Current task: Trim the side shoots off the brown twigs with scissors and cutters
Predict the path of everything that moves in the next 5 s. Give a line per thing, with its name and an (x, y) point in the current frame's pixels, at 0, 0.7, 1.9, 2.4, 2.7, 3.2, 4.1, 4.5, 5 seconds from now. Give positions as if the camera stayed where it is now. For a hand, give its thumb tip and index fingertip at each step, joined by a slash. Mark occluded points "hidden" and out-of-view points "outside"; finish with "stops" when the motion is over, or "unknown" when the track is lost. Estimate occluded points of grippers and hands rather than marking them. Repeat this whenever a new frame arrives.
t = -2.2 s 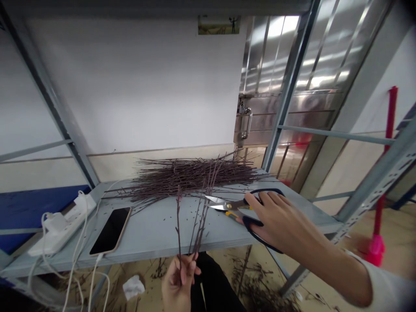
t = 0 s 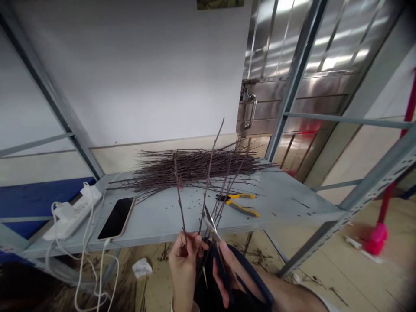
dark-handled scissors: (224, 253) (233, 254) (211, 228) (209, 225) (213, 218) (218, 220) (220, 211) (228, 218) (234, 206)
brown branched twig: (202, 217) (194, 219) (186, 200) (184, 194) (187, 197) (189, 200) (188, 196) (197, 203) (198, 207)
left hand: (203, 236)/(198, 245) (194, 236)/(181, 256) (176, 206)/(167, 211) (174, 206)/(171, 195) (180, 222)/(181, 210) (186, 234)/(186, 229) (187, 226)/(184, 222) (193, 239)/(190, 235) (197, 242)/(193, 238)
right hand: (220, 238)/(215, 281) (221, 249)/(225, 270) (190, 233)/(200, 235) (187, 229)/(199, 231) (190, 221)/(202, 223) (195, 222)/(202, 223) (210, 217)/(216, 218) (225, 225)/(231, 212) (234, 209)/(235, 204)

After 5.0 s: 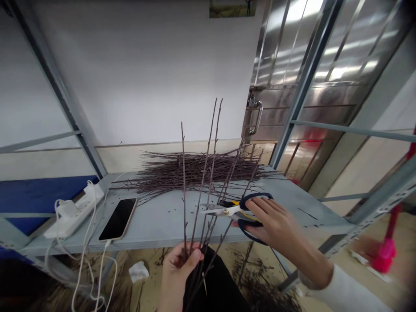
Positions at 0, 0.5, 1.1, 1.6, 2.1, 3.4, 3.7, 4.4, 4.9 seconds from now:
dark-handled scissors: (242, 213) (248, 212) (267, 214) (285, 224) (270, 198) (277, 201) (267, 219) (230, 236) (238, 234)
brown branched twig: (203, 212) (206, 211) (208, 210) (211, 215) (202, 208) (197, 209) (196, 207) (200, 203) (198, 208)
left hand: (203, 249)/(198, 245) (201, 249)/(196, 244) (198, 250)/(196, 242) (197, 257)/(195, 252) (194, 251)/(192, 243) (189, 247)/(186, 238) (193, 244)/(191, 238) (199, 240)/(198, 235) (201, 237)/(198, 234)
right hand: (241, 217)/(242, 211) (243, 217)/(252, 214) (254, 217)/(263, 212) (266, 222)/(277, 219) (267, 199)/(277, 193) (264, 202)/(289, 213) (251, 216)/(261, 227) (203, 233)/(214, 237) (214, 231)/(221, 234)

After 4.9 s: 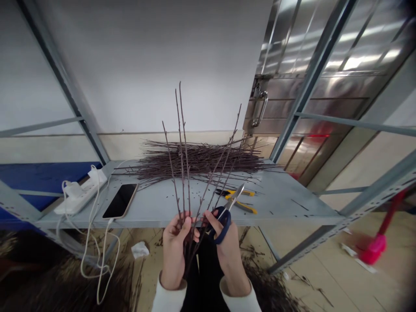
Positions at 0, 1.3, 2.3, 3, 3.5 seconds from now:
dark-handled scissors: (226, 214) (232, 211) hidden (272, 200) (272, 200)
left hand: (193, 217)/(191, 215) (200, 210)/(196, 209) (188, 206)/(185, 203) (193, 208)/(193, 206) (188, 209)/(188, 204)
right hand: (206, 213)/(213, 216) (236, 214)/(235, 210) unknown

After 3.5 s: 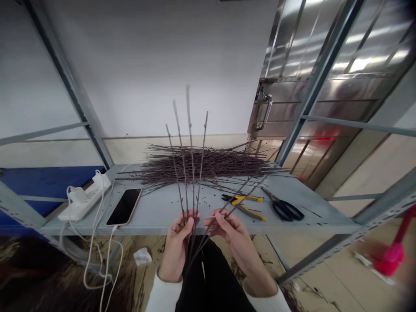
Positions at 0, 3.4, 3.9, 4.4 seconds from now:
left hand: (196, 217)/(195, 211) (137, 197)/(124, 193) (125, 199)/(126, 198) (122, 195)/(124, 198)

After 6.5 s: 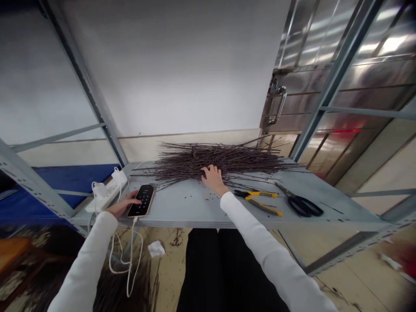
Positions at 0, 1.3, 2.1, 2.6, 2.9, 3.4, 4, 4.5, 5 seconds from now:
tangled pair of brown branched twigs: hidden (206, 153) (210, 133) (218, 126) (230, 81) (247, 68) (294, 160) (332, 263) (323, 276)
left hand: (141, 201)/(142, 193) (178, 178)/(176, 162) (184, 166)/(181, 155) (186, 173)/(186, 165) (185, 172)/(184, 166) (203, 179)/(205, 167) (192, 182)/(212, 183) (221, 275)/outside outside
right hand: (203, 175)/(202, 170) (205, 144)/(205, 146) (214, 123)/(211, 126) (237, 100)/(233, 101) (266, 66)/(262, 68) (319, 16)/(311, 12) (373, 113)/(362, 119) (374, 208)/(370, 218) (390, 225)/(395, 230)

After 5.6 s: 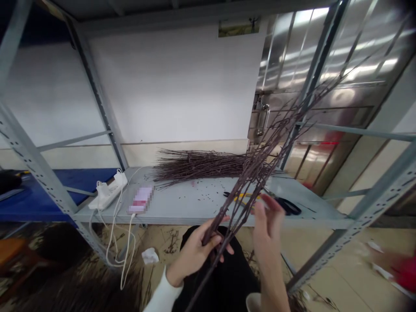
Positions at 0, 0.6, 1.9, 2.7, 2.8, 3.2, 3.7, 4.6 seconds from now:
tangled pair of brown branched twigs: (250, 180) (230, 168) (221, 179) (212, 186) (211, 186) (211, 186) (214, 187) (236, 177)
left hand: (223, 234)/(227, 217) (227, 216)/(227, 201) (223, 230)/(228, 233) (207, 220)/(214, 232) (206, 220)/(213, 233) (206, 221)/(210, 237) (208, 224)/(206, 241) (215, 236)/(213, 256)
right hand: (255, 205)/(261, 194) (229, 209)/(222, 207) (229, 210)/(228, 217) (213, 228)/(218, 236) (213, 227)/(217, 235) (213, 226)/(218, 232) (224, 226)/(230, 233) (242, 245)/(245, 255)

